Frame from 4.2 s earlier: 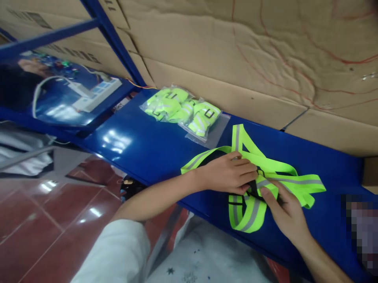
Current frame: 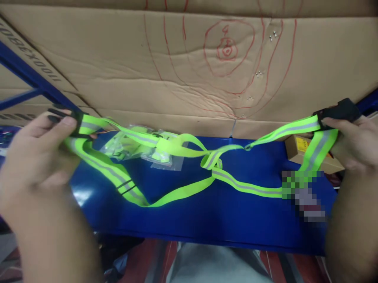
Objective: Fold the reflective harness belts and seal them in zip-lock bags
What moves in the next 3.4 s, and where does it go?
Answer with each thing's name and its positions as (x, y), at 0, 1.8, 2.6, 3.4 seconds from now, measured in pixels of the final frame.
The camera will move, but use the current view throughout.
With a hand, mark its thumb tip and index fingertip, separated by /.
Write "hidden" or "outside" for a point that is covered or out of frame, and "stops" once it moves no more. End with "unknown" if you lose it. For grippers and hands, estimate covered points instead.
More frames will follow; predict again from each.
neon reflective harness belt: (210, 161) (215, 154) (217, 163) (224, 158)
left hand: (91, 121)/(75, 119) (132, 90)/(119, 85) (233, 147)/(228, 137) (229, 151)/(230, 120)
right hand: (320, 122)/(331, 114) (358, 101)/(326, 116) (232, 133)/(229, 127) (237, 122)/(239, 120)

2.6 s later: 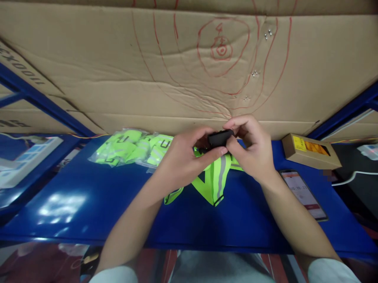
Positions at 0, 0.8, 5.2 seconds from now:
neon reflective harness belt: (214, 169) (221, 163) (163, 164)
left hand: (231, 152)/(225, 141) (226, 156)/(227, 123) (105, 141)/(100, 139)
right hand: (228, 136)/(225, 130) (234, 125)/(235, 123) (239, 193)/(223, 183)

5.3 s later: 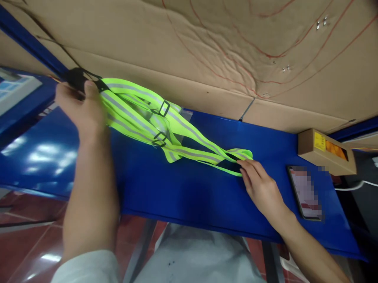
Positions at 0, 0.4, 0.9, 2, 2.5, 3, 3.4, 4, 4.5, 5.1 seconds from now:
neon reflective harness belt: (165, 132) (163, 131) (168, 128) (167, 127) (170, 124) (178, 117) (182, 118) (178, 124) (203, 141) (208, 159)
right hand: (245, 174)/(237, 162) (241, 168)/(244, 160) (265, 152)/(264, 152) (244, 162)/(240, 160) (276, 145)/(273, 164) (283, 144)/(284, 145) (277, 145)/(271, 144) (237, 154)/(235, 144) (268, 129)/(270, 126) (215, 156)/(204, 145)

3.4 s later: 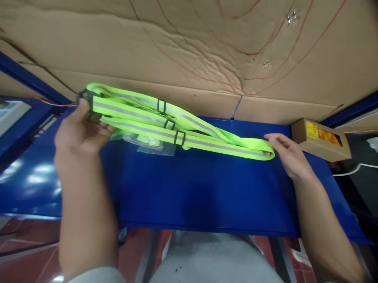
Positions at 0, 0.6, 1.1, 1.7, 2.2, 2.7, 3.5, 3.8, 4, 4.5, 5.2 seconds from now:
neon reflective harness belt: (171, 124) (168, 131) (196, 145) (202, 162) (200, 163) (202, 162) (206, 158) (208, 158) (210, 156) stops
left hand: (90, 97)/(101, 98) (98, 98)/(107, 93) (132, 161)/(124, 153) (146, 196)/(135, 183) (143, 199)/(133, 185) (147, 198)/(139, 188) (161, 210)/(143, 186) (164, 204)/(153, 188) (166, 204)/(153, 189) (162, 196)/(158, 181) (165, 198)/(161, 180)
right hand: (269, 139)/(264, 139) (231, 153)/(229, 143) (259, 125)/(262, 121) (208, 158)/(197, 148) (212, 138)/(219, 139) (218, 138)/(217, 134) (159, 205)/(138, 175) (156, 211)/(143, 179) (171, 193)/(152, 168) (192, 176)/(168, 167) (192, 175)/(170, 169)

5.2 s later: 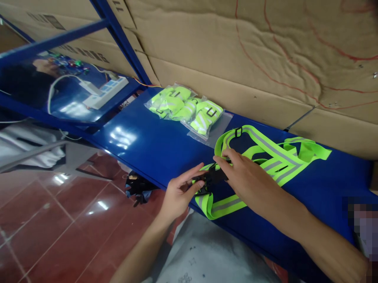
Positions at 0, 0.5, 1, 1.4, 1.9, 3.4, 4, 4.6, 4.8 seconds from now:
neon reflective harness belt: (260, 164) (260, 164) (261, 164) (262, 165) (261, 161) (263, 174) (232, 180) (243, 159) (246, 160)
left hand: (205, 183)/(203, 165) (207, 181)/(202, 165) (211, 189)/(210, 175) (210, 187)/(213, 177) (202, 177)/(200, 171) (214, 193)/(218, 184) (179, 170)/(179, 166) (177, 168)/(190, 158) (190, 178)/(203, 174)
right hand: (233, 173)/(215, 159) (223, 178)/(211, 165) (222, 178)/(214, 167) (224, 177)/(216, 168) (227, 179)/(227, 167) (213, 198)/(221, 195) (228, 184)/(217, 165) (285, 144)/(265, 138) (297, 153)/(273, 147)

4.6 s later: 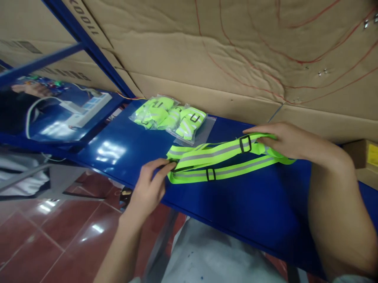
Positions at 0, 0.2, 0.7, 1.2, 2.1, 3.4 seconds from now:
neon reflective harness belt: (224, 159) (228, 159) (227, 178) (221, 176) (236, 169) (245, 181)
left hand: (163, 175)/(174, 164) (178, 183)/(190, 178) (172, 185)/(181, 179) (159, 180)/(172, 168) (193, 210)/(205, 204) (223, 243)/(231, 218)
right hand: (259, 140)/(243, 137) (271, 147)/(251, 144) (232, 169)/(223, 160) (252, 188)/(244, 172) (269, 145)/(263, 139) (265, 186)/(271, 186)

